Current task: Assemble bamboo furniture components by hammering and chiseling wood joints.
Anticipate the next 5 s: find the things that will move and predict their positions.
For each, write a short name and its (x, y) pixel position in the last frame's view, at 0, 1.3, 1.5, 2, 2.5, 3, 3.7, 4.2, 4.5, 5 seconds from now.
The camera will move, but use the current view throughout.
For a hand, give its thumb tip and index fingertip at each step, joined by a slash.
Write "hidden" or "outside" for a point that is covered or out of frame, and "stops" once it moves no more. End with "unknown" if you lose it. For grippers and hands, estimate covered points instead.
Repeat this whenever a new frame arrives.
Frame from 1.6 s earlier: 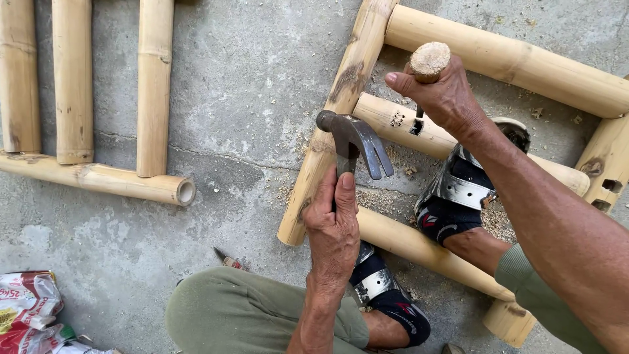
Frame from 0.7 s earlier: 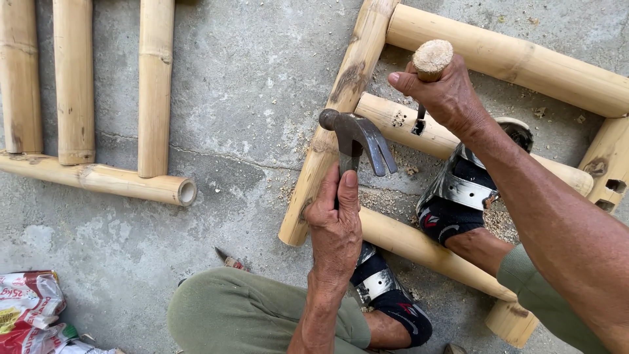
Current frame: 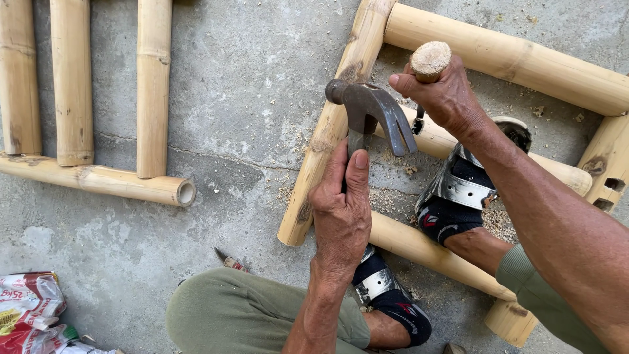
steel claw hammer: (360, 131) (351, 233) (349, 260) (370, 244) (375, 242) (385, 194) (344, 233) (353, 229) (354, 228) (347, 193)
wooden-handled chisel: (427, 81) (383, 95) (385, 183) (392, 180) (394, 174) (407, 161) (379, 163) (381, 159) (383, 158) (384, 145)
left hand: (364, 158)/(357, 140) (372, 216)/(361, 221) (368, 242)/(362, 253) (390, 238)/(378, 249) (384, 244)/(385, 247) (396, 209)/(386, 224) (346, 232)/(353, 248) (355, 230)/(355, 252) (356, 230)/(358, 252) (357, 207)/(364, 226)
right hand: (390, 82)/(404, 85) (361, 108)/(368, 103) (355, 195)/(373, 188) (365, 198)/(384, 185) (370, 193)/(387, 180) (380, 184)/(402, 163) (345, 180)/(369, 173) (351, 173)/(371, 166) (352, 169)/(374, 164) (354, 151)/(374, 148)

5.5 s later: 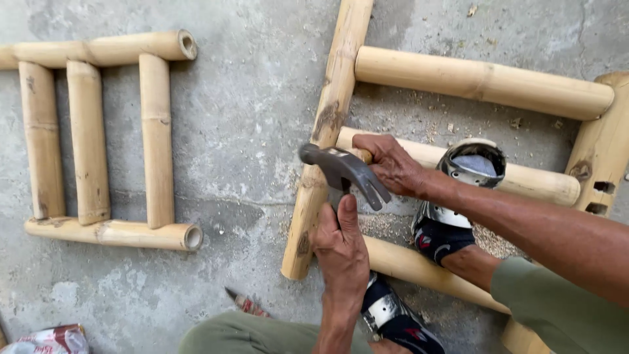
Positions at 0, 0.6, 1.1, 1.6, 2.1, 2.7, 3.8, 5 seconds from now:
steel claw hammer: (338, 187) (297, 271) (331, 256) (337, 255) (351, 258) (377, 244) (332, 204) (321, 238)
wooden-handled chisel: (366, 155) (347, 206) (354, 206) (373, 206) (382, 205) (384, 197) (387, 111) (390, 93)
left hand: (352, 199)/(352, 229) (300, 266)/(314, 264) (337, 260)/(340, 267) (343, 257)/(346, 267) (357, 264)/(360, 270) (386, 257)/(381, 265) (337, 219)/(346, 230) (329, 235)/(335, 254)
right hand: (343, 169)/(363, 163) (327, 226)/(339, 215) (342, 221)/(334, 206) (352, 225)/(373, 208) (360, 221)/(377, 209) (373, 216)/(385, 197) (360, 115)/(380, 130) (364, 82)/(370, 95)

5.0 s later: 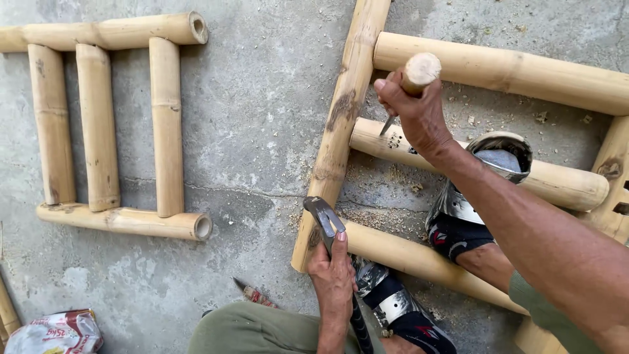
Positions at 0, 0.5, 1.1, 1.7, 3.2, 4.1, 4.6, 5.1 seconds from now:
steel claw hammer: (331, 238) (339, 238) (341, 234) (335, 156) (328, 211) (352, 133) (328, 190) (313, 216)
wooden-handled chisel: (409, 90) (424, 92) (418, 89) (403, 104) (402, 102) (384, 123) (395, 109) (388, 107)
left hand: (340, 236)/(346, 254) (349, 234)/(355, 256) (350, 233)/(356, 254) (336, 175)/(349, 192) (327, 221)/(345, 239) (357, 154)/(350, 182) (333, 207)/(348, 228) (310, 231)/(333, 244)
right hand: (382, 79)/(387, 92) (396, 78)/(403, 94) (388, 79)/(397, 100) (375, 96)/(382, 102) (371, 99)/(389, 116) (350, 122)/(354, 113) (369, 104)/(380, 116) (358, 108)/(373, 117)

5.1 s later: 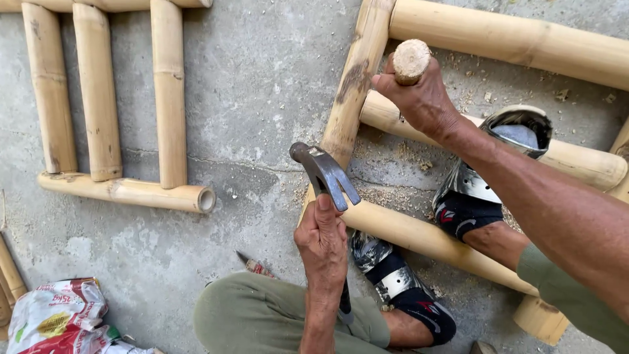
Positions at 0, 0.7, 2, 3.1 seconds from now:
steel claw hammer: (323, 189) (349, 151) (328, 173) (380, 133)
wooden-handled chisel: (407, 77) (399, 90) (413, 80) (420, 74)
left hand: (321, 203)/(343, 218) (352, 169)/(356, 189) (329, 188)/(348, 205) (388, 162)/(374, 189)
right hand: (375, 77)/(390, 88) (374, 96)/(384, 95) (381, 79)/(397, 90) (388, 94)/(395, 97)

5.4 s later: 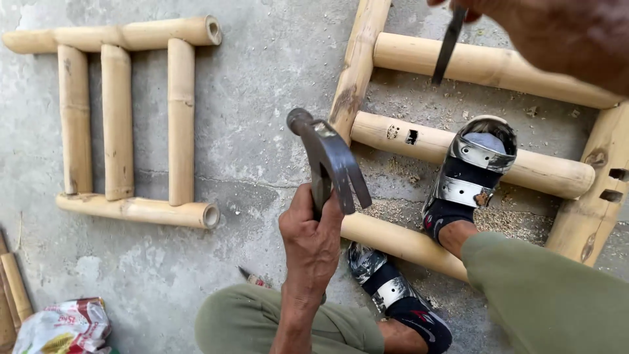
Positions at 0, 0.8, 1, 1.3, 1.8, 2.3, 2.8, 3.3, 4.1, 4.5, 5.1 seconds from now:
steel claw hammer: (322, 182) (421, 108) (465, 99) (496, 87) (511, 91) (525, 120) (563, 121) (458, 109) (421, 126) (442, 118) (522, 126)
wooden-handled chisel: (458, 18) (485, 127) (507, 125) (502, 128) (510, 134) hidden hidden hidden (481, 132) (497, 140) (512, 127)
left hand: (338, 191)/(329, 210) (432, 124)/(396, 146) (471, 119)/(440, 131) (517, 105)/(455, 122) (536, 113)/(467, 126) (557, 138)/(499, 127) (565, 145)/(498, 135) (469, 130)/(424, 145) (421, 139)/(387, 168) (443, 136)/(409, 162) (517, 149)/(465, 142)
right hand: (452, 18)/(458, 11) (464, 121)/(471, 119) (475, 122)/(470, 128) (475, 124)/(484, 125) (470, 132)/(473, 135) (481, 135)/(470, 132) (464, 144)/(469, 145) (449, 121)/(446, 133) (458, 127)/(462, 137) (453, 137)/(447, 135) (482, 128)/(457, 125)

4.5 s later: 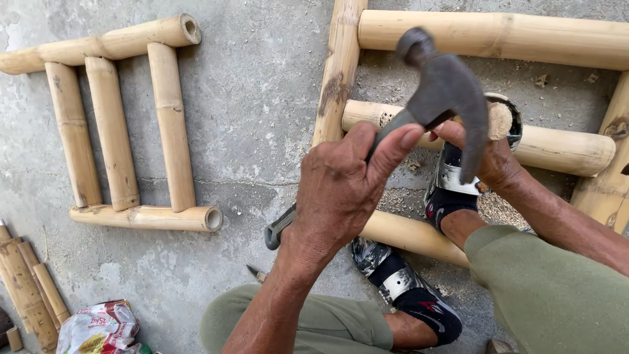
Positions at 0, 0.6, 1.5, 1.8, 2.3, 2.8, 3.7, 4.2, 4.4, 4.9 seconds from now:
steel claw hammer: (403, 121) (503, 113) (399, 124) (385, 129) (391, 130) (436, 137) (421, 147) (362, 196) (339, 207) (314, 214)
wooden-handled chisel: (487, 123) (501, 109) (526, 83) (474, 114) (484, 114) (471, 129) (448, 155) (454, 119) (427, 90) (404, 99)
left hand: (404, 142)/(376, 171) (498, 141)/(443, 136) (410, 149)/(376, 166) (389, 148)/(369, 168) (395, 150)/(407, 129) (440, 163)/(394, 179) (441, 163)/(423, 130) (352, 206)/(353, 235) (340, 219)/(343, 239) (320, 224)/(334, 227)
right hand: (439, 125)/(433, 123) (463, 117)/(441, 112) (484, 85)/(482, 103) (433, 119)/(432, 112) (433, 139)/(424, 127) (418, 121)/(422, 129) (412, 151)/(414, 142) (440, 106)/(443, 110) (407, 101)/(415, 83) (392, 111)/(388, 102)

